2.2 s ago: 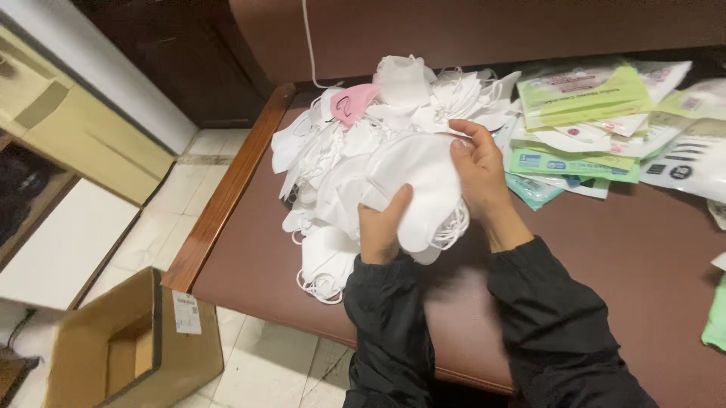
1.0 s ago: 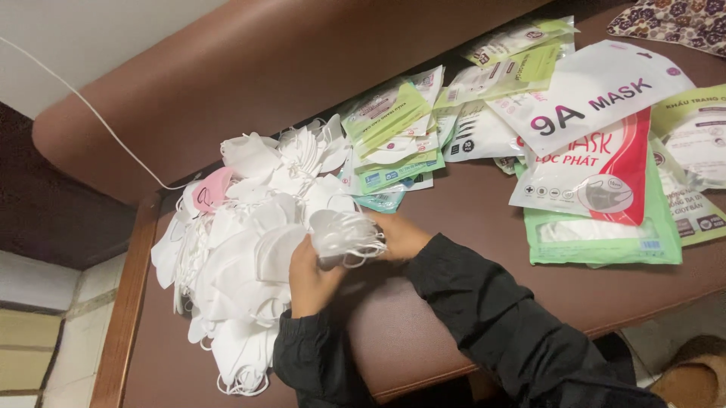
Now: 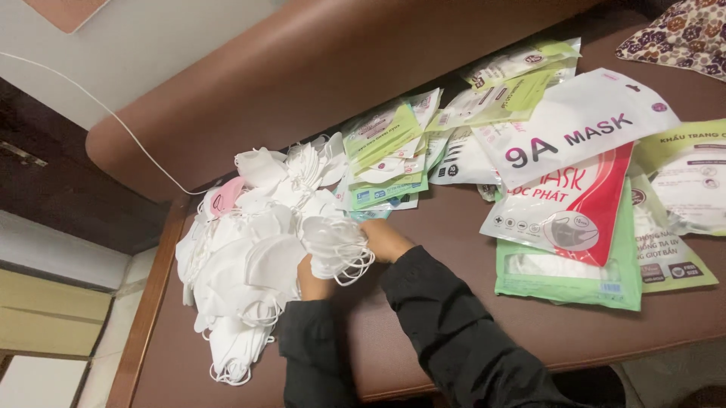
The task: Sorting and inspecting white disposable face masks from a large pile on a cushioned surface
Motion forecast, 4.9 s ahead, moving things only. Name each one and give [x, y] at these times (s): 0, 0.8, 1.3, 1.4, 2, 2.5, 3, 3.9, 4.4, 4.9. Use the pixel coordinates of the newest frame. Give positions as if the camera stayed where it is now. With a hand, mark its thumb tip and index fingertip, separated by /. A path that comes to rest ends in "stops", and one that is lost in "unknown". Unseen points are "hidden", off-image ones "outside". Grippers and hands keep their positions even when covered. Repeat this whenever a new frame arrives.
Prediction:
stack of white face masks: [335, 245] [335, 235] [340, 234] [346, 239] [337, 212] stops
left hand: [345, 254]/[340, 260] [347, 248]/[336, 244] [353, 244]/[336, 237] [355, 242]/[338, 234] [322, 200]/[333, 198] stops
right hand: [348, 251]/[357, 244] [353, 243]/[356, 237] [351, 249]/[360, 242] [345, 249]/[352, 239] [353, 220]/[350, 204] [360, 219]/[357, 204] [358, 220]/[361, 184] [366, 219]/[367, 189] [363, 212]/[362, 203] [360, 214]/[360, 201]

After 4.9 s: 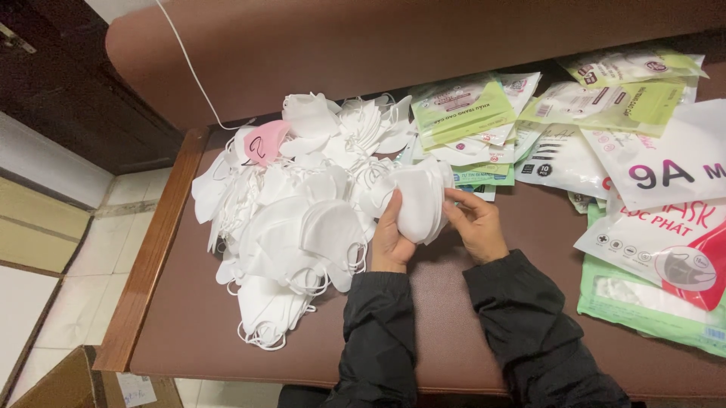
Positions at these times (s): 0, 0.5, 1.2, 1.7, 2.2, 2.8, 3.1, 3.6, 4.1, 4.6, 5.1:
stack of white face masks: [421, 201] [420, 200] [418, 200] [418, 200] [418, 200] [418, 199] [417, 200] [421, 194] [484, 159] [420, 221] [439, 231]
left hand: [404, 186]/[412, 182] [403, 187]/[410, 183] [403, 187]/[409, 183] [403, 188]/[407, 183] [401, 188]/[407, 183] [402, 188]/[408, 183] [401, 187]/[406, 183] [429, 203]/[419, 196] [359, 198]/[324, 178] [407, 159]/[406, 150] [441, 133]/[436, 126]
right hand: [444, 203]/[446, 188] [446, 204]/[443, 190] [439, 208]/[438, 194] [438, 207]/[437, 192] [436, 209]/[440, 181] [434, 209]/[433, 197] [434, 211]/[441, 182] [443, 198]/[456, 175] [501, 180]/[515, 170] [431, 220]/[426, 201] [431, 216]/[426, 201]

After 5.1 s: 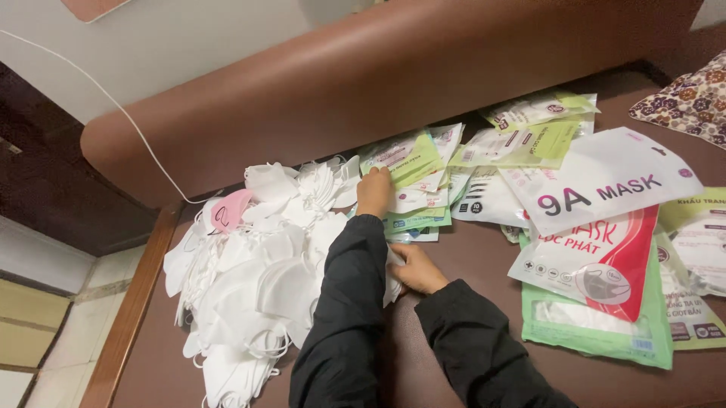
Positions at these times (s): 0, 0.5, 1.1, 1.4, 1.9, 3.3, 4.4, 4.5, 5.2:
stack of white face masks: [391, 278] [377, 261] [459, 315] [451, 329] [434, 333] hidden hidden hidden hidden
light green mask pouch: [402, 160] [373, 166] [366, 286] [367, 295] [382, 316] [390, 300] [419, 386] [417, 398] [433, 369]
left hand: [390, 185]/[384, 180] [348, 203]/[348, 204] [394, 330]/[391, 320] [385, 329]/[385, 315] [403, 342]/[407, 331] [421, 352]/[416, 359] [374, 379]/[383, 370] [368, 366]/[378, 358] [392, 356]/[371, 308]
right hand: [382, 265]/[376, 250] [387, 259]/[389, 238] [488, 330]/[498, 307] [483, 345]/[485, 319] [437, 339]/[442, 334] [419, 327]/[424, 329] [441, 365]/[453, 313] [447, 354]/[452, 332] [442, 358]/[446, 330]

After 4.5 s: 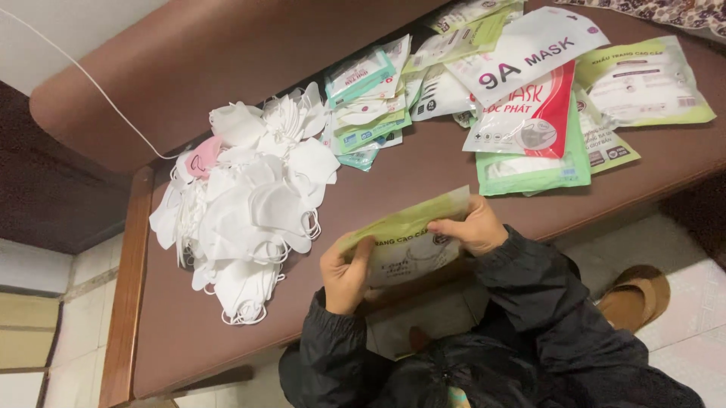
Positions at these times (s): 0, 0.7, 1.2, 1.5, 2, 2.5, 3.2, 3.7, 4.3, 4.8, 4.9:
light green mask pouch: [408, 240] [418, 219] [631, 99] [687, 86] [582, 119] [582, 119] hidden hidden hidden hidden hidden
pile of empty mask packages: [368, 104] [368, 104] [368, 104] [368, 104] [368, 104] [369, 104] [366, 76] [361, 85] [382, 88] [359, 84] [359, 84]
loose bunch of white masks: [256, 215] [256, 215] [256, 215] [256, 215] [256, 215] [252, 213] [296, 192] [383, 164] [375, 197] stops
left hand: [365, 239]/[372, 232] [384, 230]/[360, 202] [368, 252]/[369, 254] [362, 253]/[365, 255] [348, 182]/[353, 186] [222, 226]/[164, 250] [283, 212]/[257, 209] [375, 166]/[361, 156] [347, 175]/[334, 152] [376, 221]/[362, 198] [385, 223]/[376, 195]
right hand: [429, 226]/[431, 208] [426, 230]/[426, 208] [623, 123]/[645, 100] [690, 81]/outside [445, 170]/[445, 155] [380, 168]/[392, 120] [386, 104]/[374, 97] [375, 112]/[369, 99] [392, 123]/[385, 111] [405, 183]/[404, 154] [402, 183]/[401, 154]

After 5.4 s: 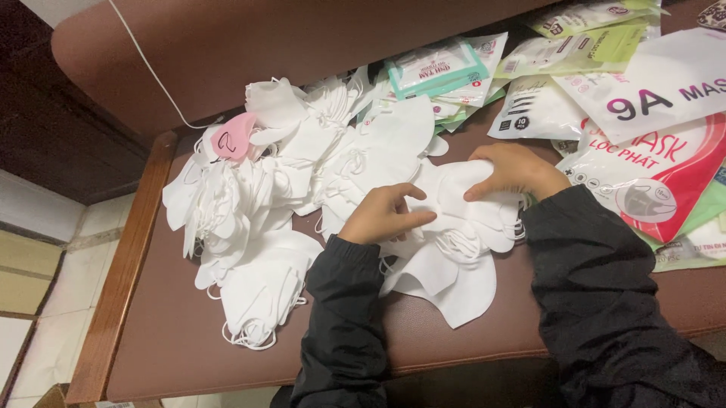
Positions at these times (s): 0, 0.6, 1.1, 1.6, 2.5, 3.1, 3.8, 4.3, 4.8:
white folded face mask: [473, 195] [472, 170] [422, 194] [418, 213] [371, 191] [395, 203] [387, 198] hidden hidden
white folded face mask: hidden hidden hidden hidden [469, 194] [473, 190] [478, 173] [403, 191] [382, 191]
left hand: [432, 219]/[422, 202] [434, 246]/[429, 232] [381, 180]/[386, 173] [400, 186]/[406, 181] [360, 183]/[315, 150] [385, 194]/[390, 179] [378, 180]/[382, 173] [390, 182]/[392, 183] [366, 191]/[372, 176]
right hand: [463, 199]/[470, 166] [482, 130]/[480, 119] [434, 153]/[431, 142] [421, 181]/[426, 172] [464, 187]/[478, 157] [472, 174]/[482, 147] [483, 138]/[492, 129] [422, 170]/[427, 150] [453, 201]/[461, 173]

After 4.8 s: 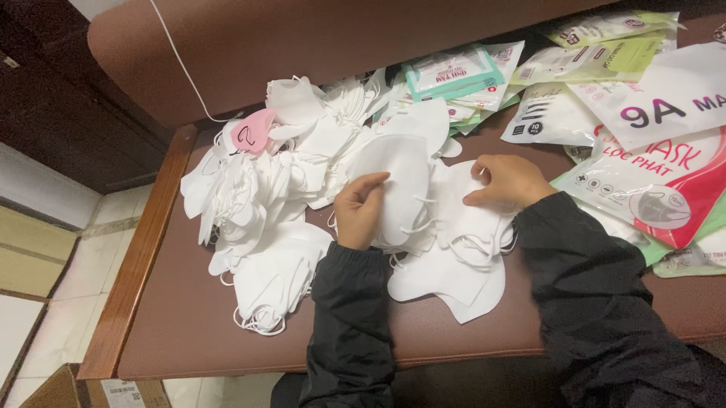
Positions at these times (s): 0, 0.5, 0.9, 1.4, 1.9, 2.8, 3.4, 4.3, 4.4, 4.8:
white folded face mask: [467, 202] [469, 203] [481, 185] [427, 199] [409, 185] hidden hidden hidden hidden hidden
white folded face mask: hidden hidden hidden [490, 217] [492, 204] [429, 202] [417, 198] [411, 195] stops
left hand: [381, 187]/[387, 172] [387, 188]/[390, 172] [379, 182]/[381, 168] [400, 185]/[397, 186] [378, 184]/[382, 166] [413, 185]/[409, 188] [396, 179]/[394, 182] [387, 177]/[386, 178] stops
right hand: [466, 201]/[475, 175] [461, 213]/[466, 191] [485, 160]/[483, 152] [452, 176]/[452, 162] [479, 187]/[485, 180] [445, 159]/[446, 154] [463, 191]/[478, 150] [464, 183]/[469, 150] [464, 182]/[468, 149] [465, 180]/[469, 160]

